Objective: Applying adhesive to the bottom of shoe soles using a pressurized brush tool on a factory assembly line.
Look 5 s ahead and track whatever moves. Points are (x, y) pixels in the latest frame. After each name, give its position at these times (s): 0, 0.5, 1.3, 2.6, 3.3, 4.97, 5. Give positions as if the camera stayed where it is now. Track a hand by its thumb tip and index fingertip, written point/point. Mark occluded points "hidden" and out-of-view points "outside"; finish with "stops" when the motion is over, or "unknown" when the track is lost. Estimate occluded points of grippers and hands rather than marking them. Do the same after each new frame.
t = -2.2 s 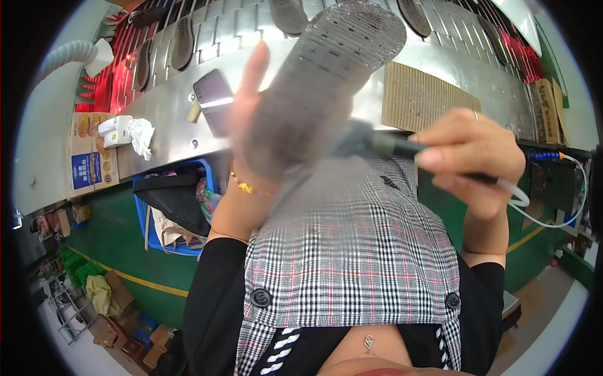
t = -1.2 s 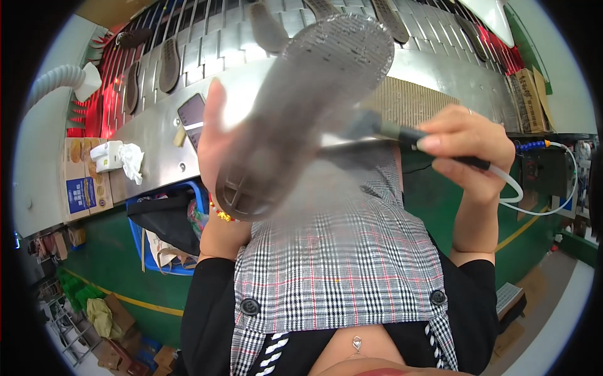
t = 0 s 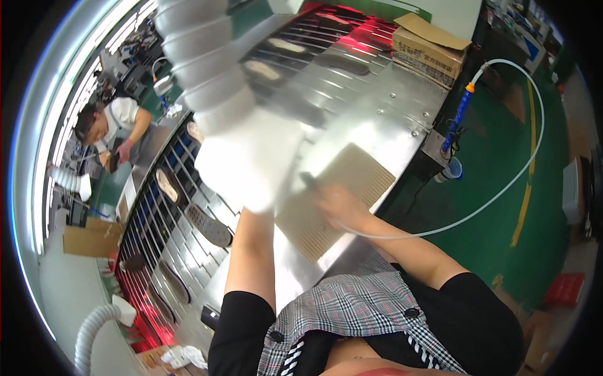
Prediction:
black glue brush with hose: (316, 190) (313, 191) (277, 289) (296, 302) (303, 305) (276, 240) (276, 237)
dark brown shoe sole: hidden hidden (237, 270) (221, 292) (251, 280) (256, 247) (256, 246)
left hand: (276, 157)/(273, 163) (233, 154)/(236, 146) (232, 287)/(231, 255) (207, 312)/(193, 288) (217, 288)/(229, 258) (254, 254)/(262, 236) (249, 257)/(260, 241)
right hand: (327, 211)/(318, 202) (324, 214)/(314, 206) (292, 297)/(271, 284) (322, 306)/(298, 299) (332, 303)/(311, 309) (299, 223)/(281, 228) (297, 218)/(280, 226)

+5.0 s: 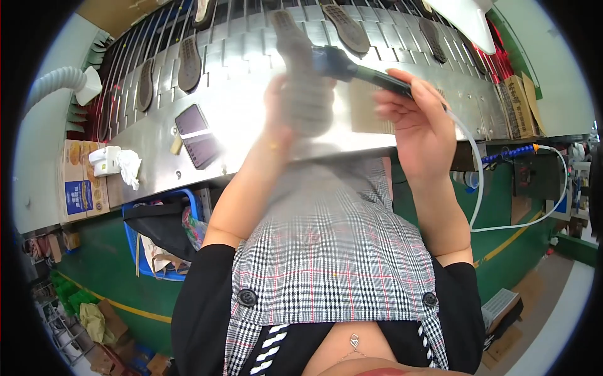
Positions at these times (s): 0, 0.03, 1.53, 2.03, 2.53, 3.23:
black glue brush with hose: (372, 76) (371, 74) (331, 159) (317, 179) (319, 192) (357, 181)
dark brown shoe sole: (301, 75) (303, 74) (234, 68) (226, 68) (252, 80) (292, 93)
left hand: (301, 77)/(329, 67) (290, 76)/(324, 69) (214, 81)/(238, 30) (194, 78)/(221, 30) (225, 67)/(261, 34) (252, 71)/(308, 58)
right hand: (422, 87)/(390, 72) (419, 82)/(387, 70) (347, 182)/(335, 152) (341, 202)/(326, 177) (345, 215)/(327, 200) (394, 202)/(375, 194)

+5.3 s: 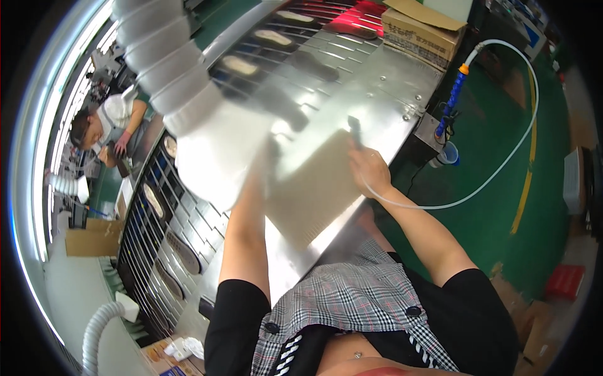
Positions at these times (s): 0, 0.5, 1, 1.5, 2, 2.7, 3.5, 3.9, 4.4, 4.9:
black glue brush with hose: (357, 139) (367, 134) (283, 221) (277, 278) (286, 288) (288, 288) (294, 283) (297, 274) (302, 256) (280, 225)
dark brown shoe sole: hidden (245, 175) (262, 261) (224, 265) (214, 276) (225, 276) (253, 272) (254, 281) (255, 281) (254, 262)
left hand: (271, 138)/(259, 141) (226, 162)/(238, 151) (244, 263)/(254, 236) (219, 276)/(214, 240) (195, 284)/(186, 253) (196, 278)/(201, 248) (216, 264)/(244, 233) (215, 267)/(239, 252) (216, 268)/(250, 247) (239, 272)/(249, 246)
right hand: (361, 163)/(360, 155) (365, 159)/(361, 150) (302, 229)/(286, 216) (297, 291)/(273, 282) (312, 300)/(287, 292) (318, 291)/(291, 290) (330, 288)/(308, 289) (334, 281)/(313, 279) (341, 261)/(314, 254) (312, 228)/(289, 213)

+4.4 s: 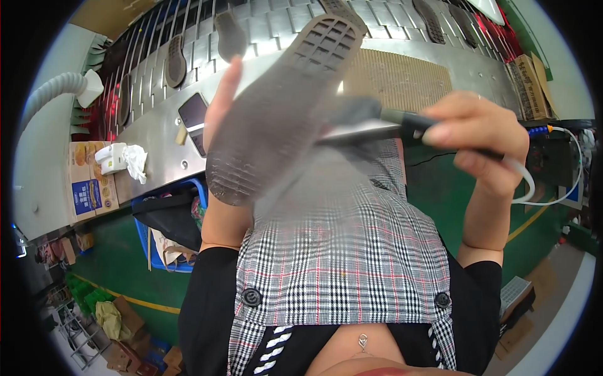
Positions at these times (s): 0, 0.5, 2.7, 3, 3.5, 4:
black glue brush with hose: (407, 119) (408, 58) (324, 183) (320, 188) (321, 195) (332, 203)
dark brown shoe sole: (281, 111) (294, 87) (207, 74) (208, 79) (233, 83) (263, 83)
left hand: (233, 63)/(312, 61) (258, 90)/(296, 67) (178, 91)/(217, 33) (165, 90)/(196, 29) (188, 70)/(216, 31) (232, 59)/(259, 30)
right hand: (455, 168)/(429, 131) (454, 99)/(435, 57) (339, 206)/(327, 181) (344, 201)/(330, 179) (347, 211)/(332, 198) (367, 216)/(348, 211)

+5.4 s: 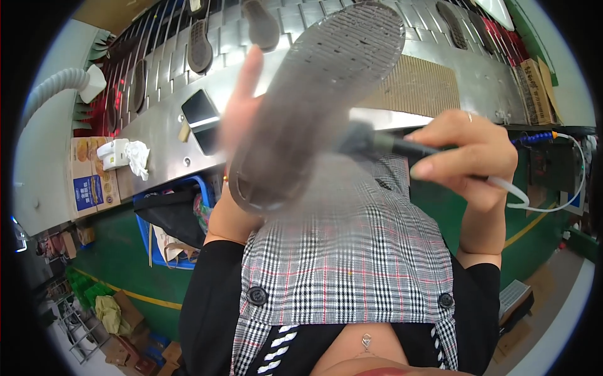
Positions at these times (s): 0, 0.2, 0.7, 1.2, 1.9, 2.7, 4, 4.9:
black glue brush with hose: (400, 148) (413, 135) (423, 115) (483, 101) (481, 85) (489, 87) (351, 162) (344, 194)
dark brown shoe sole: (311, 103) (312, 108) (313, 105) (291, 92) (443, 20) stops
dark brown shoe sole: (358, 19) (358, 19) (358, 19) (358, 19) (349, 7) outside (277, 56) (268, 92)
left hand: (252, 54)/(329, 54) (248, 58)/(335, 54) (238, 66)/(327, 46) (242, 56)/(309, 52) outside (257, 13)/(298, 1) (250, 69)/(277, 20) (215, 44)/(273, 3)
right hand: (435, 189)/(422, 171) (440, 187)/(429, 167) (454, 157)/(447, 139) (472, 107)/(471, 88) (466, 99)/(471, 92) (468, 103)/(476, 87) (378, 188)/(366, 151) (382, 218)/(362, 193)

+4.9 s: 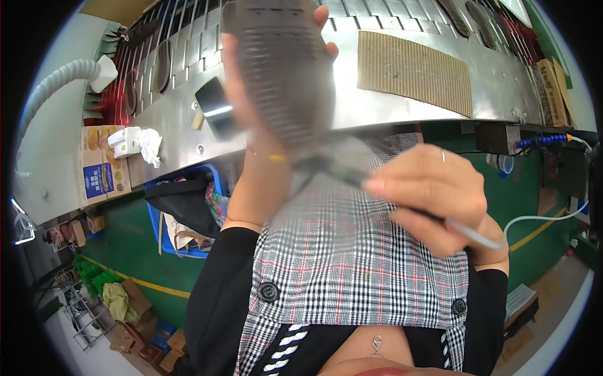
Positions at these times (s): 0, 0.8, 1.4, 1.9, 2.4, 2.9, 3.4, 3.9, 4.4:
black glue brush with hose: (360, 180) (390, 157) (407, 135) (408, 111) (398, 69) (392, 89) (379, 123) (369, 134) (360, 142)
dark brown shoe sole: (283, 70) (315, 85) (324, 91) (330, 81) (330, 57) (326, 58) (303, 53) (261, 42) (243, 46)
left hand: (227, 27)/outside (271, 39)/(349, 35) (263, 38)/(342, 36) (342, 110)/(348, 67) (344, 67)/(358, 35) (313, 57)/(342, 28) (280, 50)/(310, 15) (261, 52)/(252, 6) (206, 51)/(226, 11)
right hand: (399, 208)/(380, 180) (435, 202)/(414, 178) (457, 175)/(435, 140) (441, 144)/(418, 115) (426, 96)/(409, 61) (416, 117)/(399, 79) (411, 148)/(392, 114) (401, 165)/(384, 129) (392, 170)/(375, 132)

